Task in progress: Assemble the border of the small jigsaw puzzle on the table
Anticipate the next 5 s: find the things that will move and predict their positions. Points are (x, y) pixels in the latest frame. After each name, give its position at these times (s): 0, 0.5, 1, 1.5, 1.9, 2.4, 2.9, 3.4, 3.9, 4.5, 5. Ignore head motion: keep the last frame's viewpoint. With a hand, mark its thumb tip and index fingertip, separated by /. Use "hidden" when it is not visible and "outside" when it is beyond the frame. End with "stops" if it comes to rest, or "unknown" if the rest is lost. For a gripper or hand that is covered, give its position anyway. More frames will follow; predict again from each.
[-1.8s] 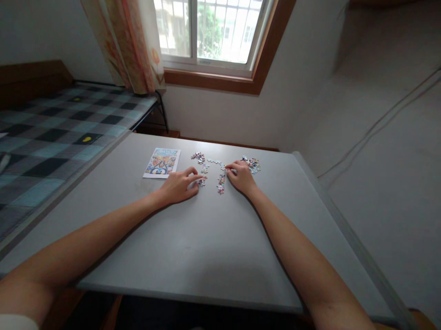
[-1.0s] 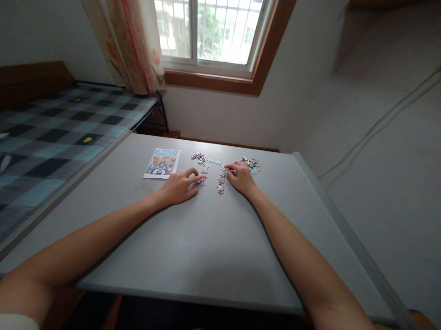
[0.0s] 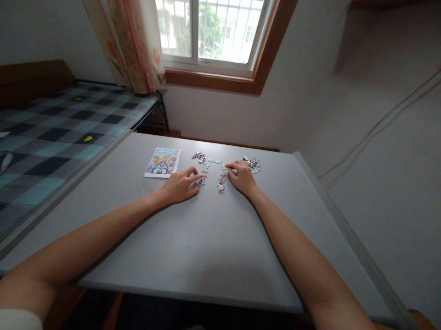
small jigsaw piece: hidden hidden hidden hidden hidden (201, 156) (205, 158) (207, 176) (205, 179) (227, 168) (225, 170)
left hand: (198, 185)/(205, 177) (199, 185)/(205, 180) (200, 185)/(206, 180) (198, 180)/(202, 174) (197, 178)/(200, 177) (198, 179)/(201, 178) (196, 175)/(199, 170) (201, 181)/(202, 173) (201, 182)/(202, 179) (200, 182)/(204, 178) (204, 192)/(210, 185)
right hand: (229, 169)/(224, 169) (229, 169)/(224, 169) (230, 169)/(224, 167) (209, 154)/(213, 154) (199, 153)/(206, 154) (201, 154)/(205, 155) (205, 159)/(205, 157) (208, 179)/(206, 176) (206, 182)/(206, 180) (228, 167)/(227, 165) (225, 170)/(223, 170)

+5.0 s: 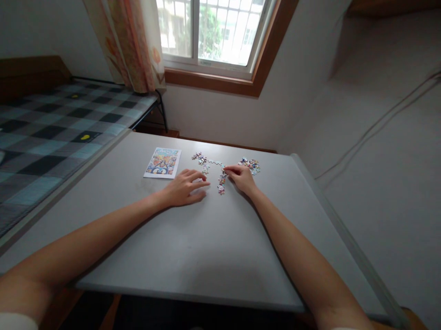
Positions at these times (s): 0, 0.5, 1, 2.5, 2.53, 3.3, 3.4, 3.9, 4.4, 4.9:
left hand: (204, 193)/(210, 186) (211, 211)/(226, 192) (210, 211)/(224, 194) (209, 203)/(217, 194) (209, 203)/(217, 194) (209, 203)/(216, 194) (209, 203)/(217, 194) (209, 203)/(217, 194) (209, 211)/(223, 197) (209, 210)/(223, 197)
right hand: (225, 171)/(223, 171) (223, 171)/(221, 171) (223, 172)/(218, 172) (232, 174)/(225, 175) (232, 174)/(225, 175) (234, 175)/(223, 177) (233, 175)/(222, 176) (233, 173)/(227, 172) (228, 174)/(226, 175) (225, 175)/(225, 175)

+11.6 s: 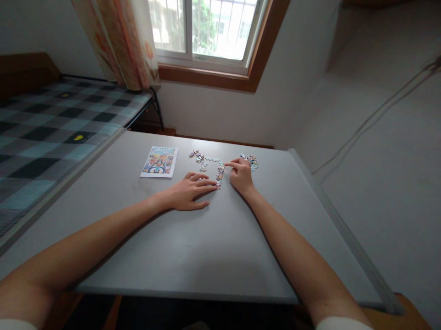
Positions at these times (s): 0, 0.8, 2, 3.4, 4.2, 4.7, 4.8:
right hand: (234, 168)/(223, 165) (226, 172)/(217, 170) stops

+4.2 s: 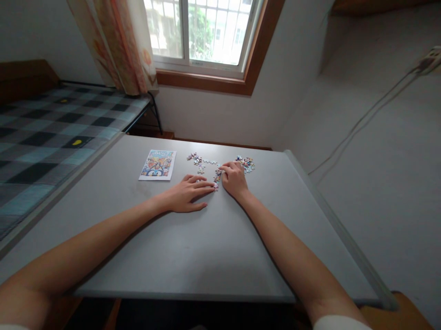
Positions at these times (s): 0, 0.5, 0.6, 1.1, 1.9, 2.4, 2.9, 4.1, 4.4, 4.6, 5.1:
strip of joined jigsaw pieces: (217, 180) (216, 180) (216, 180) (224, 184) (222, 183) (221, 182) (219, 186) (209, 184) stops

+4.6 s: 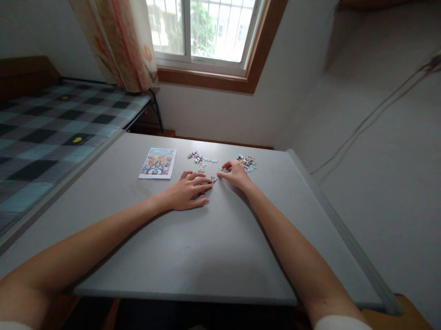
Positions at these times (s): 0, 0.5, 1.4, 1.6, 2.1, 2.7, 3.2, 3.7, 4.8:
left hand: (207, 201)/(215, 189) (207, 201)/(216, 188) (207, 201)/(216, 188) (207, 201)/(216, 187) (207, 202)/(216, 188) (207, 202)/(216, 187) (208, 199)/(214, 187) (208, 205)/(218, 193) (196, 182)/(201, 179)
right hand: (219, 173)/(222, 170) (220, 170)/(218, 168) (216, 174)/(217, 170) (216, 174)/(217, 170) (222, 171)/(218, 168) (223, 174)/(214, 175) (226, 172)/(216, 169) stops

